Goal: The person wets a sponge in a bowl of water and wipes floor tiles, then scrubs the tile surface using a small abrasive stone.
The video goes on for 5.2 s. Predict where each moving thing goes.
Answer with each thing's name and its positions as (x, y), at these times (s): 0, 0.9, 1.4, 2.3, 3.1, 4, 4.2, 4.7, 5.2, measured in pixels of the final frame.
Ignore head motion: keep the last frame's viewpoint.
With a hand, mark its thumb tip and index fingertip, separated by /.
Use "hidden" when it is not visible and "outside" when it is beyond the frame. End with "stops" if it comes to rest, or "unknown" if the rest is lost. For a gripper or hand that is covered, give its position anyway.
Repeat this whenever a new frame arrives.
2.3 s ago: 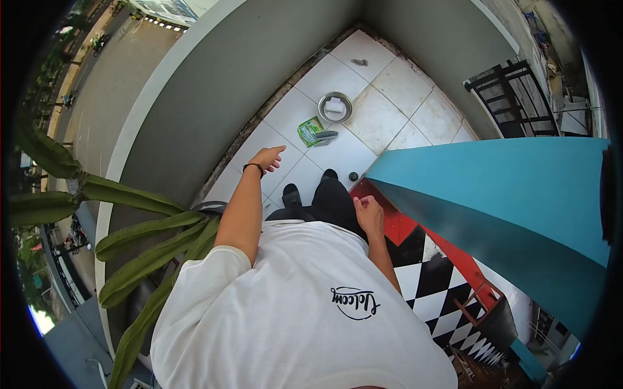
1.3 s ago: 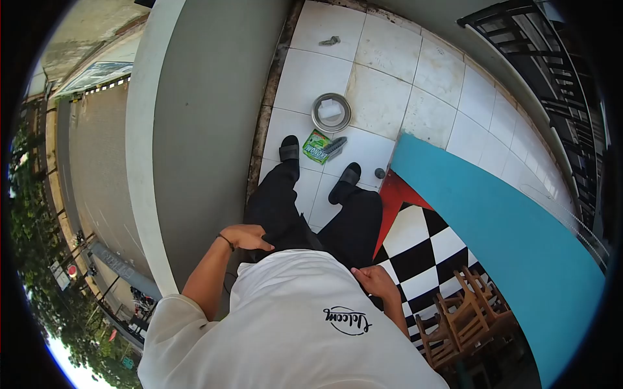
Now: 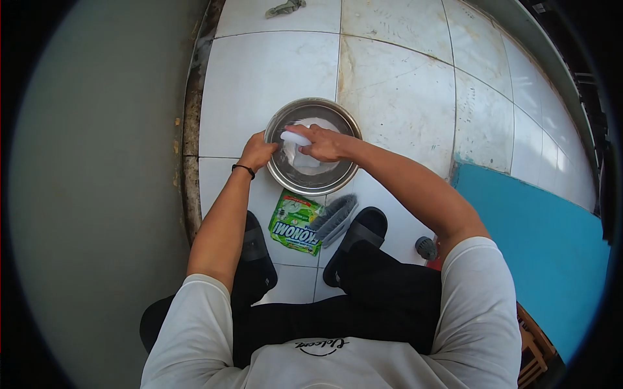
round metal bowl: (312, 147) (350, 142) (384, 149) stops
white rectangular sponge: (297, 138) (339, 128) (375, 137) (349, 50) (290, 34) (234, 83) (319, 49) (281, 87) (222, 108)
left hand: (276, 147)/(279, 137) (310, 152)/(312, 147) (349, 147)/(350, 145) (45, 141)/(38, 114) unknown
right hand: (302, 151)/(288, 130) (335, 116)/(343, 136) (367, 138)/(374, 142) (350, 55)/(352, 42) (277, 44)/(291, 29) (240, 89)/(238, 71) (300, 59)/(319, 43) (257, 107)/(283, 80) (216, 128)/(224, 99)

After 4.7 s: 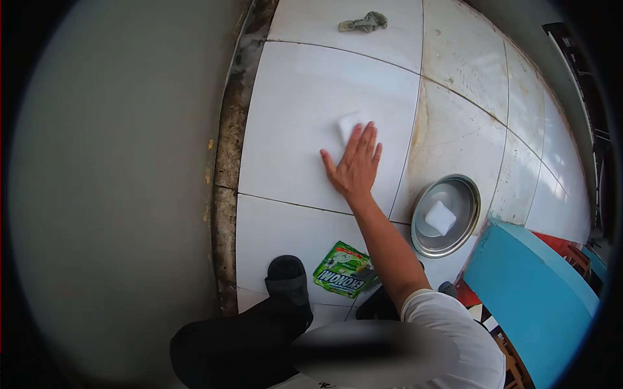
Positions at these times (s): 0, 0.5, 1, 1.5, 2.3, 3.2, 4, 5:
white rectangular sponge: (353, 129) (278, 142) (355, 180) (446, 202) (466, 224) (469, 229) (442, 203) (476, 234)
right hand: (325, 151)/(361, 125) (271, 170)/(283, 133) (362, 194)/(355, 172) (444, 212)/(457, 188) (478, 218)/(463, 202) (477, 203)/(468, 220) (438, 214)/(448, 191) (482, 210)/(477, 226)

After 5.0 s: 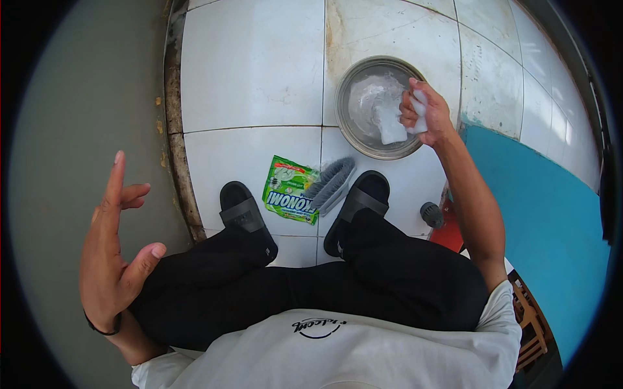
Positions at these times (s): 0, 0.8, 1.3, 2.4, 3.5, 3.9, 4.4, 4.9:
white rectangular sponge: (418, 111) (413, 113) (322, 7) (272, 33) (218, 116) (299, 85) (316, 28) (382, 97)
right hand: (414, 79)/(416, 100) (407, 103)/(398, 104) (315, 12)/outside (253, 50)/(279, 23) (214, 141)/(217, 110) (280, 100)/(305, 75) (311, 40)/(314, 20) (380, 109)/(381, 80)

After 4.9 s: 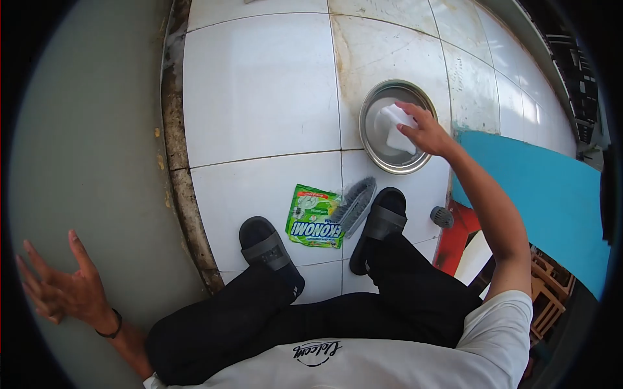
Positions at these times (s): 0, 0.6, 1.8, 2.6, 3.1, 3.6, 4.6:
white rectangular sponge: (399, 118) (389, 115) (421, 131) (331, 18) (313, 29) (320, 102) (177, 158)
left hand: (71, 229)/(29, 234) (83, 227)/(38, 220) (82, 228)/(39, 224) (79, 222)/(40, 216) (78, 213)/(46, 208) (78, 226)/(31, 229) (78, 223)/(35, 213)
right hand: (399, 128)/(395, 102) (390, 124)/(390, 104) (410, 101)/(416, 119) (338, 30)/(331, 17) (315, 37)/(305, 20) (318, 115)/(314, 91) (175, 168)/(169, 148)

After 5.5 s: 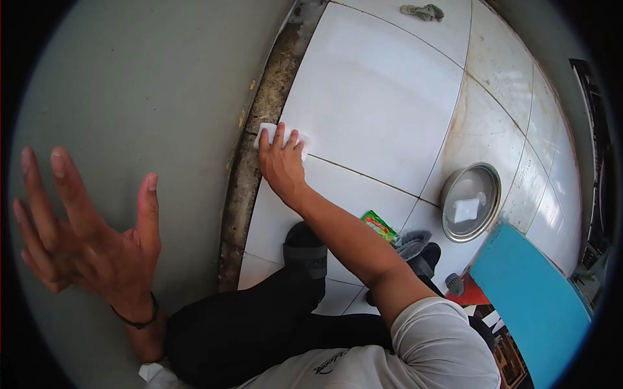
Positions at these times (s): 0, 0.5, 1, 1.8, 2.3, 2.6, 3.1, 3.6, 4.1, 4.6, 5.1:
white rectangular sponge: (281, 141) (511, 211) (468, 188) (494, 214) (494, 220) (492, 219) (483, 214) (469, 89) (371, 20) (380, 44) (403, 81)
left hand: (144, 170)/(57, 142) (105, 153)/(53, 151) (100, 148)/(61, 140) (309, 202)/(322, 168) (311, 232)/(318, 196) (313, 246)/(322, 211) (267, 168)/(272, 119) unknown
right hand: (272, 147)/(272, 128) (517, 209)/(505, 193) (459, 203)/(473, 176) (512, 198)/(492, 193) (502, 194)/(496, 211) (494, 196)/(494, 208) (482, 212)/(476, 212) (465, 93)/(475, 87) (369, 23)/(384, 11) (382, 56)/(388, 36) (394, 87)/(414, 75)

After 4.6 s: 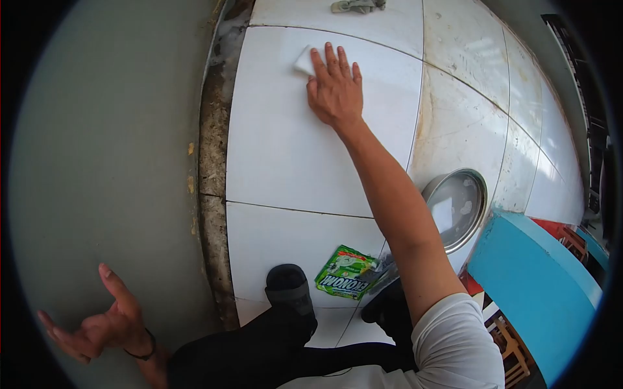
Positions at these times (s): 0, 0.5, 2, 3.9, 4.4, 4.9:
white rectangular sponge: (310, 63) (347, 99) (227, 185) hidden hidden (447, 283)
left hand: (91, 257)/(51, 318) (94, 272)/(53, 326) (104, 267)/(53, 282) unknown
right hand: (315, 78)/(317, 50) (337, 109)/(359, 88) (231, 197)/(221, 174) unknown

